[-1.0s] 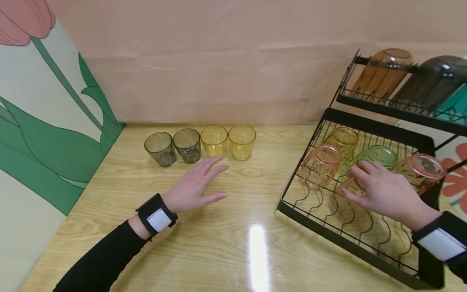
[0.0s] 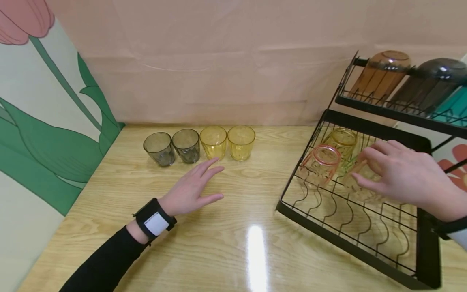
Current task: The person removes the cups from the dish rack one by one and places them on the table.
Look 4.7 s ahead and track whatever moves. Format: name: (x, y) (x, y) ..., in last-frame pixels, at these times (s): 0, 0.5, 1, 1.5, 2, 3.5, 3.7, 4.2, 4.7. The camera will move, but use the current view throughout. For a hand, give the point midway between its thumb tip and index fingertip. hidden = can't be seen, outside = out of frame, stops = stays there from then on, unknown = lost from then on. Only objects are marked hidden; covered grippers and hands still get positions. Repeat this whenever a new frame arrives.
pink translucent cup: (363, 178) (336, 179) (289, 177) (270, 175) (256, 176) (170, 184) (164, 181) (158, 179) (158, 179)
left hand: (235, 181) (245, 178) (256, 142) (266, 152) (274, 161) (187, 170) (185, 172) stops
right hand: (369, 171) (340, 173) (292, 171) (273, 173) (262, 174) (323, 176) (325, 175) (327, 175) (328, 176)

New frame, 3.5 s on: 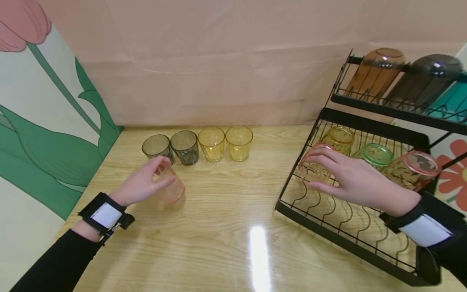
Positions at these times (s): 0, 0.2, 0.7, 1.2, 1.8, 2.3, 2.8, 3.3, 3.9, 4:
pink translucent cup: (169, 185) (162, 183) (156, 181) (157, 181) (157, 177) (153, 174) stops
pink translucent cup: (316, 165) (316, 165) (316, 165) (316, 165) (316, 165) (316, 165) (316, 165) (316, 165) (315, 157) (315, 152)
left hand: (185, 171) (183, 173) (179, 176) (180, 173) (180, 169) (201, 173) (219, 181) (225, 183) stops
right hand: (319, 174) (321, 174) (324, 174) (325, 174) (328, 162) (316, 148) (313, 154) (320, 159) (322, 154) (325, 150)

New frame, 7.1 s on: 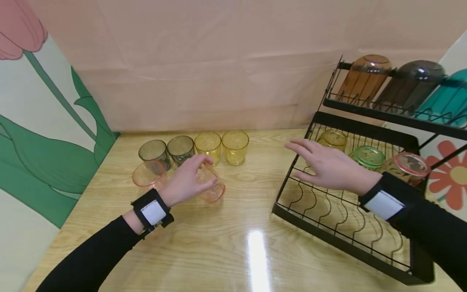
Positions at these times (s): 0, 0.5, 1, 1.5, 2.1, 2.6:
pink translucent cup: (209, 184) (190, 179) (184, 178) (181, 175) stops
left hand: (227, 172) (216, 176) (213, 176) (212, 171) (219, 170) (241, 181)
right hand: (301, 160) (316, 162) (320, 164) (322, 165) (323, 153) (325, 131)

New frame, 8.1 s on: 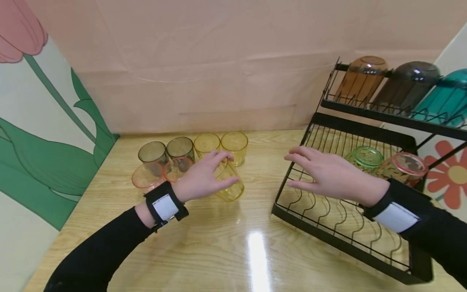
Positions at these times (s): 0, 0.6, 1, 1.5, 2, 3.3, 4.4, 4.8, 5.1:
yellow translucent cup: (226, 180) (217, 171) (213, 172) (212, 174) stops
green translucent cup: (361, 163) (361, 163) (361, 163) (361, 163) (361, 163) (361, 163) (352, 169) (354, 161) (353, 160)
left hand: (248, 170) (245, 173) (242, 173) (240, 173) (239, 171) (243, 185) stops
right hand: (299, 170) (305, 169) (303, 173) (300, 180) (304, 178) (351, 147) (353, 152) (357, 145) (354, 145)

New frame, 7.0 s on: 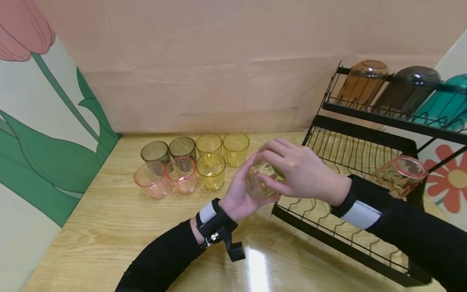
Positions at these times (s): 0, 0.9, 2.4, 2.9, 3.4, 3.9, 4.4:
green translucent cup: (263, 180) (265, 175) (244, 169) stops
left hand: (275, 158) (282, 164) (268, 174) (268, 173) (267, 172) (260, 187) (240, 200)
right hand: (269, 169) (325, 169) (336, 180) (336, 181) (340, 177) (366, 157) (397, 150)

